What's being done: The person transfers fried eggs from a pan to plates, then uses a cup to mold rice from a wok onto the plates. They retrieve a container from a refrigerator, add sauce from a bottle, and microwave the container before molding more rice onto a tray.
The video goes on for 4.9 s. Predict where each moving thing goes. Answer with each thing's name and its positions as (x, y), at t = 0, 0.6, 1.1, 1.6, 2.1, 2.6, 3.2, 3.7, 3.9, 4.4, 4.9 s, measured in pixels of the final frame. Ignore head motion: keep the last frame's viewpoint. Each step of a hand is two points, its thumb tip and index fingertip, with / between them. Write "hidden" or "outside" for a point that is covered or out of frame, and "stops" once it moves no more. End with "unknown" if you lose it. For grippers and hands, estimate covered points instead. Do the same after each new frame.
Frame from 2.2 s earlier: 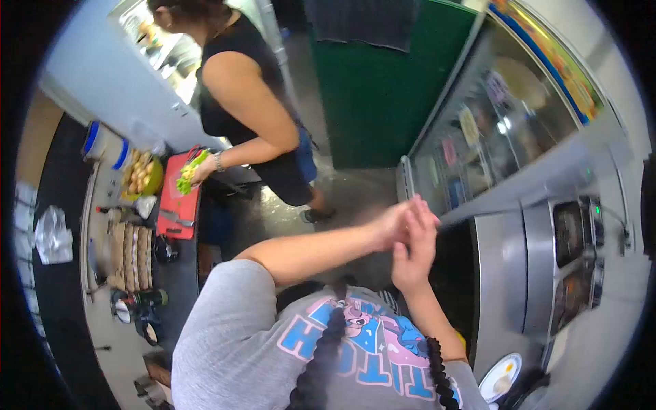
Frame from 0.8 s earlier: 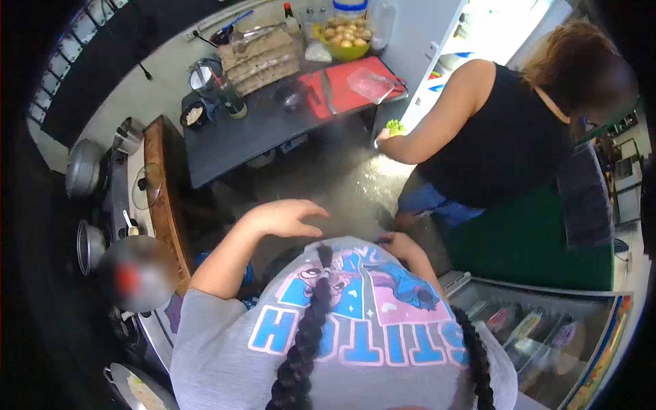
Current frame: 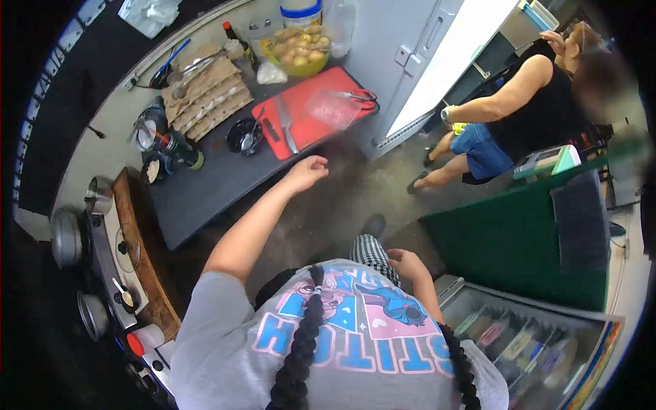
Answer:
clear rectangular food container: (334, 109) (337, 100) (308, 70) (292, 25) (303, 26) hidden hidden (320, 64) (320, 64) hidden hidden
white lit refrigerator door: (451, 67) (451, 67) (464, 50) (461, 55) (464, 55) (455, 53) stops
left hand: (327, 170)/(325, 160) (329, 105)/(329, 106) (292, 80)/(294, 81) (290, 27)/(289, 30) (312, 31)/(315, 38) (290, 93)/(288, 97) (369, 263)/(338, 260) (350, 356)/(330, 355) (327, 381)/(324, 379) (314, 319)/(298, 297) (459, 168)/(466, 154)
right hand: (388, 259)/(390, 250) (448, 142)/(446, 135) (429, 31)/(451, 13) (424, 31)/(449, 14) (425, 33)/(447, 16) (409, 53)/(433, 44) (356, 172)/(360, 173) (356, 230)/(318, 222) (328, 282)/(320, 278) (382, 250)/(368, 231) (496, 150)/(507, 134)

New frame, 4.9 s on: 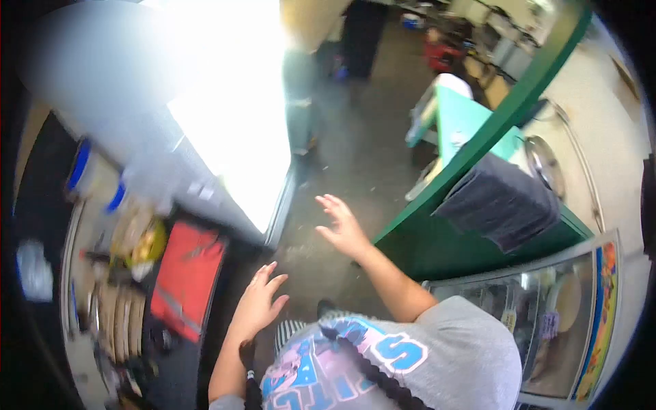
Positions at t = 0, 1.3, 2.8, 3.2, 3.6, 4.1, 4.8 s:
small round clear plastic tub: hidden hidden (503, 29) (478, 38) (407, 60) (360, 79) (261, 213)
left hand: (286, 296)/(285, 274) (380, 62)/(379, 64) (444, 28)/(446, 29) (453, 42)/(455, 44) (433, 58)/(432, 61) (412, 86)/(408, 88) (326, 273)/(331, 291)
right hand: (320, 227)/(320, 196) (460, 63)/(461, 63) (504, 30)/(507, 31) (474, 37)/(475, 37) (401, 55)/(400, 56) (358, 72)/(356, 73) (261, 203)/(260, 206)

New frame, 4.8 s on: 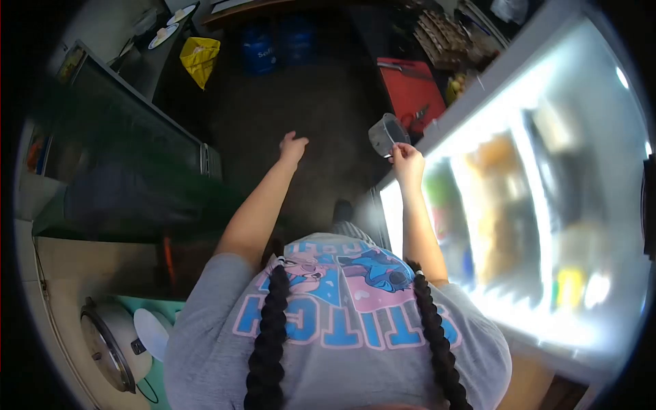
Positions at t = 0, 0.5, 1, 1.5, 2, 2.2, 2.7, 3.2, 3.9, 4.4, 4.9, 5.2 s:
small round clear plastic tub: (388, 135) (426, 103) hidden hidden hidden hidden hidden hidden hidden hidden hidden hidden
glass chiller door with colorful banner: (118, 128) (118, 128) (102, 115) (114, 102) (156, 3) outside outside outside outside outside (145, 39) (145, 39)
small clear plastic meat bag: hidden hidden hidden hidden hidden hidden hidden hidden (115, 93) (145, 91) (252, 25) (299, 12)
left hand: (305, 136)/(294, 129) (180, 130)/(167, 151) (99, 159)/(105, 176) (133, 167)/(145, 155) (131, 97)/(127, 99) (117, 87)/(111, 89) (112, 96)/(106, 101) (109, 104)/(108, 107) (115, 95)/(108, 95) (146, 87)/(144, 89) (242, 23)/(250, 24) (292, 7)/(301, 11)
right hand: (395, 143)/(395, 144) (403, 89)/(408, 98) (293, 77)/(291, 69) (239, 59)/(234, 57) (208, 45)/(202, 30) (204, 23)/(208, 14) (214, 11)/(221, 6) (210, 17)/(219, 8) (207, 16)/(217, 11) (210, 23)/(218, 16) (263, 15)/(259, 20) (301, 16)/(300, 13)

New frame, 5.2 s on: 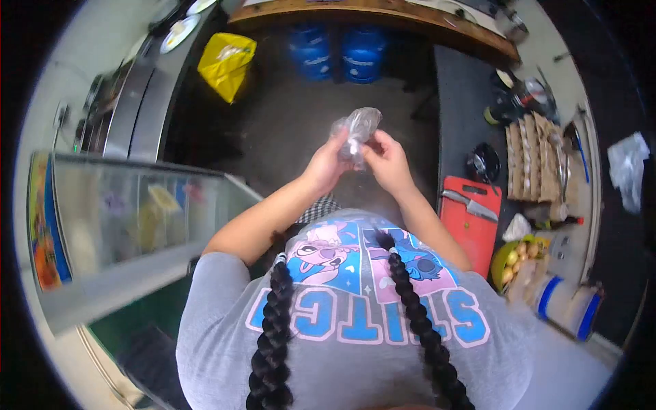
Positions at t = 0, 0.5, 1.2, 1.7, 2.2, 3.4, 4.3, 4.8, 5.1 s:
small clear plastic meat bag: (357, 133) (434, 122) (483, 183) (512, 250) (536, 296) (541, 270) (494, 256) (500, 257) (499, 258)
left hand: (343, 125)/(359, 124) (445, 121)/(441, 113) (474, 183)/(486, 184) (517, 234)/(516, 230) (530, 280)/(536, 275) (529, 248)/(534, 250) (509, 247)/(505, 255) (509, 252)/(506, 256) (499, 258)/(504, 252)
right hand: (360, 146)/(357, 131) (435, 139)/(436, 136) (483, 184)/(486, 188) (514, 273)/(515, 273) (553, 298)/(550, 297) (560, 285)/(550, 286) (491, 261)/(493, 265) (496, 257)/(503, 263) (494, 263)/(501, 264)

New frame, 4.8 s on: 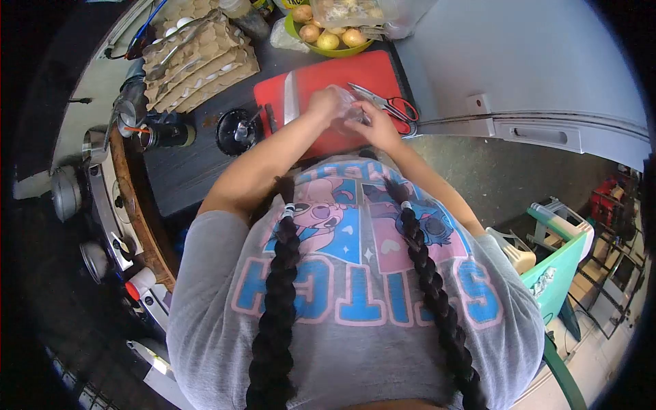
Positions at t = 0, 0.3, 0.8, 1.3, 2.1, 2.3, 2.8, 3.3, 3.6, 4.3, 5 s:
small clear plastic meat bag: (347, 108) (352, 104) (353, 105) (349, 117) (258, 355) (250, 377) (259, 371) (261, 361) (259, 361) (248, 365) hidden
left hand: (338, 89)/(344, 91) (349, 109)/(338, 99) (336, 102)/(327, 93) (330, 104)/(323, 98) (272, 247)/(248, 239) (252, 305)/(240, 301) (261, 368)/(261, 365) (263, 352)/(261, 352) (261, 355)/(260, 357) (265, 318)/(265, 314) (266, 253)/(275, 252)
right hand: (348, 125)/(355, 102) (357, 113)/(358, 97) (374, 115)/(363, 97) (362, 114)/(351, 94) (273, 220)/(266, 216) (249, 298)/(242, 293) (260, 336)/(246, 337) (283, 287)/(270, 284) (301, 269)/(296, 257) (339, 209)/(335, 207) unknown

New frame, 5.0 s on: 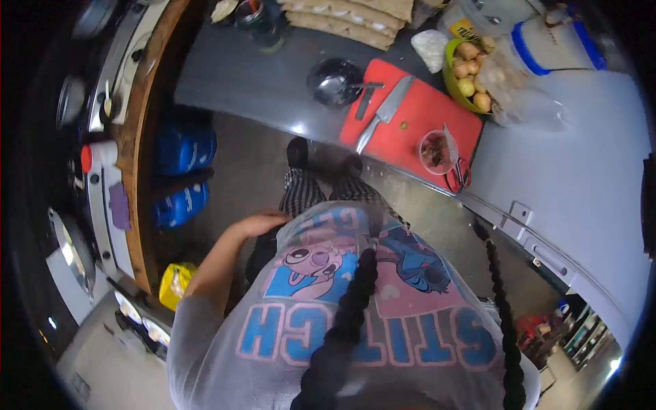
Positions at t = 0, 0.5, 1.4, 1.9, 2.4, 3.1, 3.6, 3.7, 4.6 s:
squeeze bottle of dark sauce: hidden outside outside outside (433, 1) (516, 139) (457, 219) (459, 217) (465, 216)
left hand: (287, 217)/(290, 218) (257, 183)/(264, 186) (244, 196)/(249, 197) (266, 167)/(272, 169) (233, 146)/(249, 139) (338, 116)/(337, 111) (435, 173)/(447, 129) stops

